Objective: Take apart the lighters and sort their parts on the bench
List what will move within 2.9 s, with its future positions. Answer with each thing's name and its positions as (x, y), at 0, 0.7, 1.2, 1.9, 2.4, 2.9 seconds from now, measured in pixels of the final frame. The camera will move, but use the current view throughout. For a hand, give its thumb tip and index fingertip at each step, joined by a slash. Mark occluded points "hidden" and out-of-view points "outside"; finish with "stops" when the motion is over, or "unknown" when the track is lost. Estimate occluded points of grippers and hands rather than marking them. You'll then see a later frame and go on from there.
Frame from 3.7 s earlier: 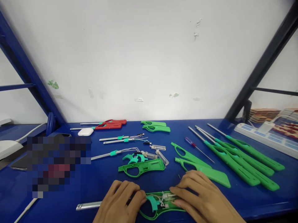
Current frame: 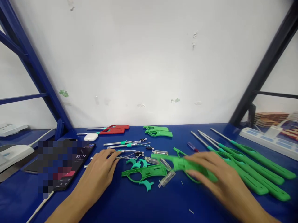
open green lighter shell: (191, 167) (169, 138) stops
green lighter cover half: (200, 177) (205, 173) (207, 172) (174, 138) (172, 141) (172, 141)
green lighter cover half: (182, 154) (182, 154) (182, 154) (182, 154) (194, 163) (183, 152)
right hand: (189, 180)/(183, 166) (212, 181)/(206, 169) (212, 179)/(207, 168) (179, 142)/(178, 136) (194, 162)/(190, 154) (198, 163)/(189, 154)

